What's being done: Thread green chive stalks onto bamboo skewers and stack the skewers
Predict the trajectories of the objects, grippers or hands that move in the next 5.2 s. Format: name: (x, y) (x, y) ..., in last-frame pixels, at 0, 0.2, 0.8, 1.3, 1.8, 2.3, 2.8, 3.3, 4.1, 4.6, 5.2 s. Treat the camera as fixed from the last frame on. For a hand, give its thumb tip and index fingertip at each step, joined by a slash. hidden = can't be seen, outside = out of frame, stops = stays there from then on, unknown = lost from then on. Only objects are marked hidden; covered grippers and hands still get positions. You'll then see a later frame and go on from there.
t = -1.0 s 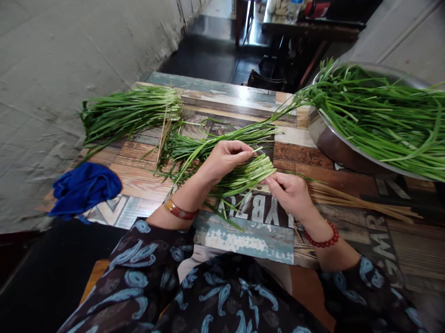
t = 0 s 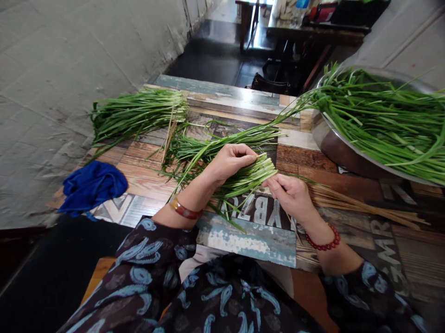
left hand: (260, 160)/(257, 163) (259, 158)/(257, 161) (257, 156)/(257, 161) (258, 156)/(258, 161) (259, 156)/(259, 162) (265, 162)/(265, 161) (259, 162)/(254, 163) (275, 166)/(270, 165) (279, 155)/(268, 160) (276, 161)/(282, 165) (273, 158)/(279, 172)
right hand: (268, 180)/(264, 190) (269, 180)/(267, 193) (269, 180)/(273, 195) (268, 179)/(273, 196) (268, 180)/(272, 196) (269, 179)/(262, 187) (275, 175)/(266, 180) (285, 171)/(276, 171) (287, 167)/(278, 168) (289, 175)/(282, 173) (286, 180)/(279, 176)

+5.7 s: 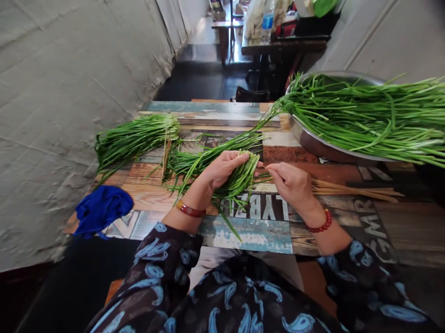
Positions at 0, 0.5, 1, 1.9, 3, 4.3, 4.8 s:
bamboo skewer of green chives: (238, 179) (240, 179) (237, 170) (243, 114) outside hidden hidden
left hand: (252, 156)/(260, 165) (256, 167)/(259, 169) (245, 158)/(246, 150) (194, 169)/(197, 145) (177, 188)/(177, 164) (222, 240)/(228, 237) (235, 168)/(242, 161)
right hand: (271, 171)/(264, 172) (268, 170)/(263, 174) (282, 163)/(274, 166) (390, 47)/(344, 72) unknown

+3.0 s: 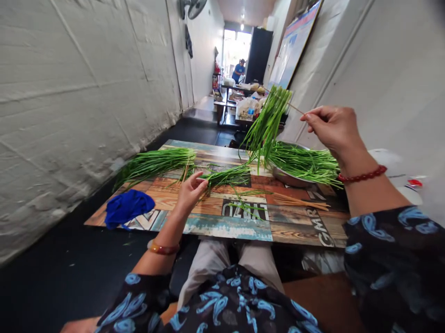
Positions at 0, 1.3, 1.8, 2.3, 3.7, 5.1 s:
bamboo skewer of green chives: (268, 120) (273, 135) (266, 143) (260, 149) (249, 193) (249, 191)
left hand: (209, 182)/(205, 174) (229, 221)/(232, 222) (240, 177)/(242, 176) (204, 161)/(207, 160) (246, 172)/(245, 174) (255, 173)/(255, 176)
right hand: (305, 117)/(300, 119) (300, 153)/(302, 155) unknown

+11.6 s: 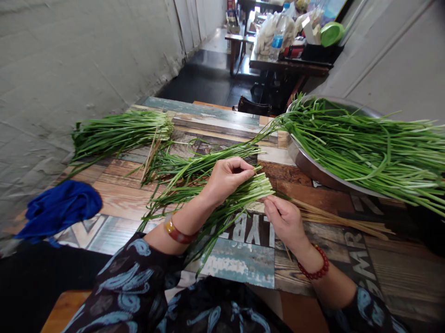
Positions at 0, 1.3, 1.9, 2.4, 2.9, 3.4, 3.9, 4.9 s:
bamboo skewer of green chives: (240, 198) (236, 201) (227, 199) (228, 199) (231, 204) (233, 209) (220, 293) outside
left hand: (257, 174)/(253, 176) (262, 183)/(265, 183) (257, 179)/(241, 185) unknown
right hand: (266, 202)/(260, 210) (265, 199)/(259, 205) (267, 201)/(258, 202) (267, 199)/(260, 203) (270, 200)/(263, 205) (277, 206)/(266, 211) (330, 246)/(294, 220) unknown

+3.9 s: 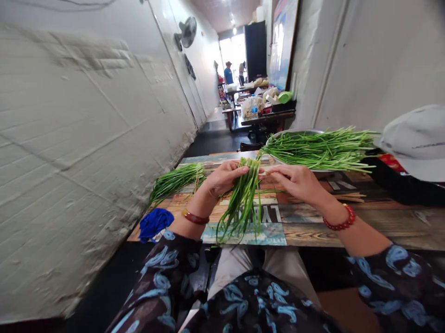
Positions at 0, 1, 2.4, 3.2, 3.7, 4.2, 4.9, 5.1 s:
bamboo skewer of green chives: (243, 192) (243, 205) (204, 128) (182, 179) (168, 173) (175, 179) stops
left hand: (250, 169)/(261, 172) (243, 183)/(254, 180) (223, 220)/(229, 217) (226, 227)/(229, 230) (226, 228)/(229, 229) unknown
right hand: (272, 175)/(264, 175) (260, 181)/(258, 186) (224, 136)/(218, 139) (194, 183)/(196, 184) (159, 179)/(164, 179) (171, 183)/(175, 184) (186, 192)/(189, 192) (191, 192)/(191, 193)

